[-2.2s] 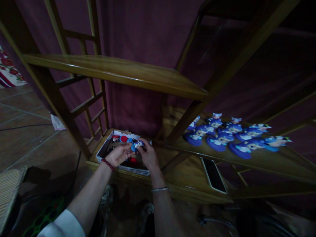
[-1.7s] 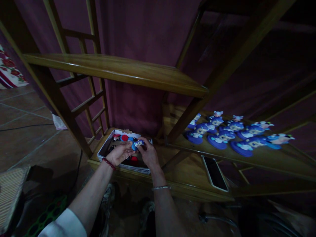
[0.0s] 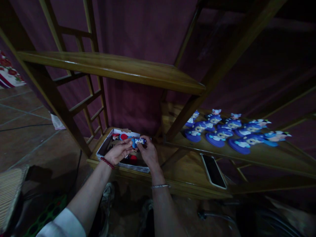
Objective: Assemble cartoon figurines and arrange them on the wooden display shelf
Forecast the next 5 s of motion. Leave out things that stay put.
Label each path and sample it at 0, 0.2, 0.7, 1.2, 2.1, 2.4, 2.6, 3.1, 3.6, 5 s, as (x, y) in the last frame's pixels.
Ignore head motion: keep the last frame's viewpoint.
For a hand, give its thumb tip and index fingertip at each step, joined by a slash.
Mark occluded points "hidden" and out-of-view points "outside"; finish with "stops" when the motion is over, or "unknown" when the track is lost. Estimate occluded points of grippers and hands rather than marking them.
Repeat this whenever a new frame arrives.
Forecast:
small cartoon figurine with light blue base: (138, 142) (138, 142) (136, 144) (136, 145) (135, 173) outside hidden hidden hidden hidden
left hand: (133, 143)/(135, 140) (133, 143)/(134, 141) (133, 142)/(133, 144) (132, 142)/(134, 145) (128, 167)/(135, 171) (114, 216)/(127, 222) unknown
right hand: (139, 143)/(139, 139) (139, 143)/(139, 138) (138, 145)/(137, 140) (138, 146)/(135, 141) (141, 181)/(132, 168) outside unknown

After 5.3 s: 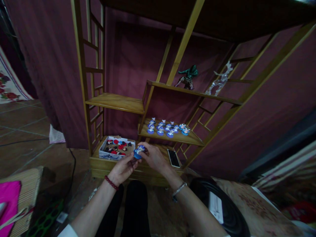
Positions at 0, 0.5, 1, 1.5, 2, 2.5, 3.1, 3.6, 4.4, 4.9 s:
left hand: (134, 153)/(137, 153) (134, 153)/(137, 151) (135, 152)/(137, 150) (137, 153)/(139, 152) (137, 154)/(140, 155) (138, 154)/(141, 155) (138, 155)/(138, 153) (138, 154)/(137, 150) (138, 153)/(140, 152) (140, 153)/(144, 153)
right hand: (141, 153)/(138, 146) (141, 150)/(138, 143) (141, 149)/(139, 143) (143, 151)/(139, 146) (144, 153)/(139, 147) (144, 153)/(139, 147) (143, 152)/(139, 147) (142, 150)/(139, 146) (145, 150)/(139, 141) (146, 150)/(142, 145)

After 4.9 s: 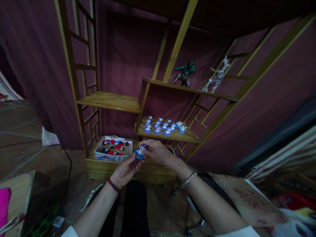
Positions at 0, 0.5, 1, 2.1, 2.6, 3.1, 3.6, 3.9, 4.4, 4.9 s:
small cartoon figurine with light blue base: (141, 152) (146, 153) (150, 155) (156, 151) (156, 152) (155, 150) (157, 151) (157, 151) (153, 151) (155, 148)
left hand: (136, 154)/(140, 154) (142, 156)/(145, 155) (145, 157)/(149, 157) (153, 155)/(155, 151) (153, 157)/(154, 152) (153, 156)/(154, 151) (154, 156)/(156, 152) (154, 156)/(154, 152) (152, 155)/(151, 150) (153, 154)/(153, 149)
right hand: (143, 151)/(138, 146) (148, 152)/(144, 148) (151, 153)/(146, 152) (158, 152)/(155, 145) (159, 153)/(155, 148) (159, 153)/(155, 142) (160, 153)/(156, 144) (159, 152)/(156, 147) (155, 151)/(152, 145) (157, 151)/(153, 141)

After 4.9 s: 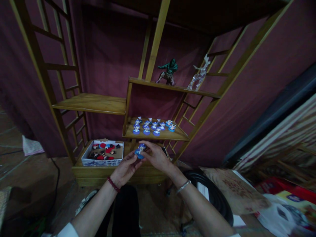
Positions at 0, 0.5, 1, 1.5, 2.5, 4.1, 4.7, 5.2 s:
small cartoon figurine with light blue base: (140, 151) (145, 150) (150, 150) (158, 150) (170, 142) (169, 133) stops
left hand: (138, 157)/(139, 152) (143, 157)/(143, 152) (149, 156)/(149, 152) (158, 156)/(158, 153) (171, 149)/(171, 144) (174, 145)/(170, 135) (173, 144)/(167, 134) (173, 144)/(167, 133)
right hand: (142, 153)/(139, 143) (145, 158)/(145, 142) (152, 159)/(152, 144) (159, 158)/(158, 146) (170, 148)/(171, 138) (169, 138)/(169, 129) (168, 137)/(168, 128) (168, 137)/(167, 129)

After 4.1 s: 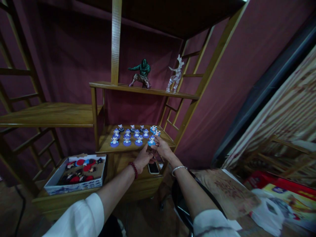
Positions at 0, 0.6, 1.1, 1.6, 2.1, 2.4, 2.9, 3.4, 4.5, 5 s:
left hand: (156, 155)/(151, 143) (154, 154)/(149, 142) (154, 154)/(148, 141) (153, 154)/(148, 142) (153, 154)/(147, 142) (153, 154)/(149, 142) (153, 155)/(147, 143) (151, 160)/(147, 147) (122, 182)/(128, 179) (100, 185)/(106, 182)
right hand: (152, 146)/(151, 136) (150, 145)/(150, 135) (150, 145)/(149, 136) (150, 145)/(149, 137) (150, 145)/(149, 138) (150, 145)/(148, 138) (151, 145)/(150, 137) (155, 146)/(156, 141) (125, 173)/(121, 172) (103, 179)/(98, 178)

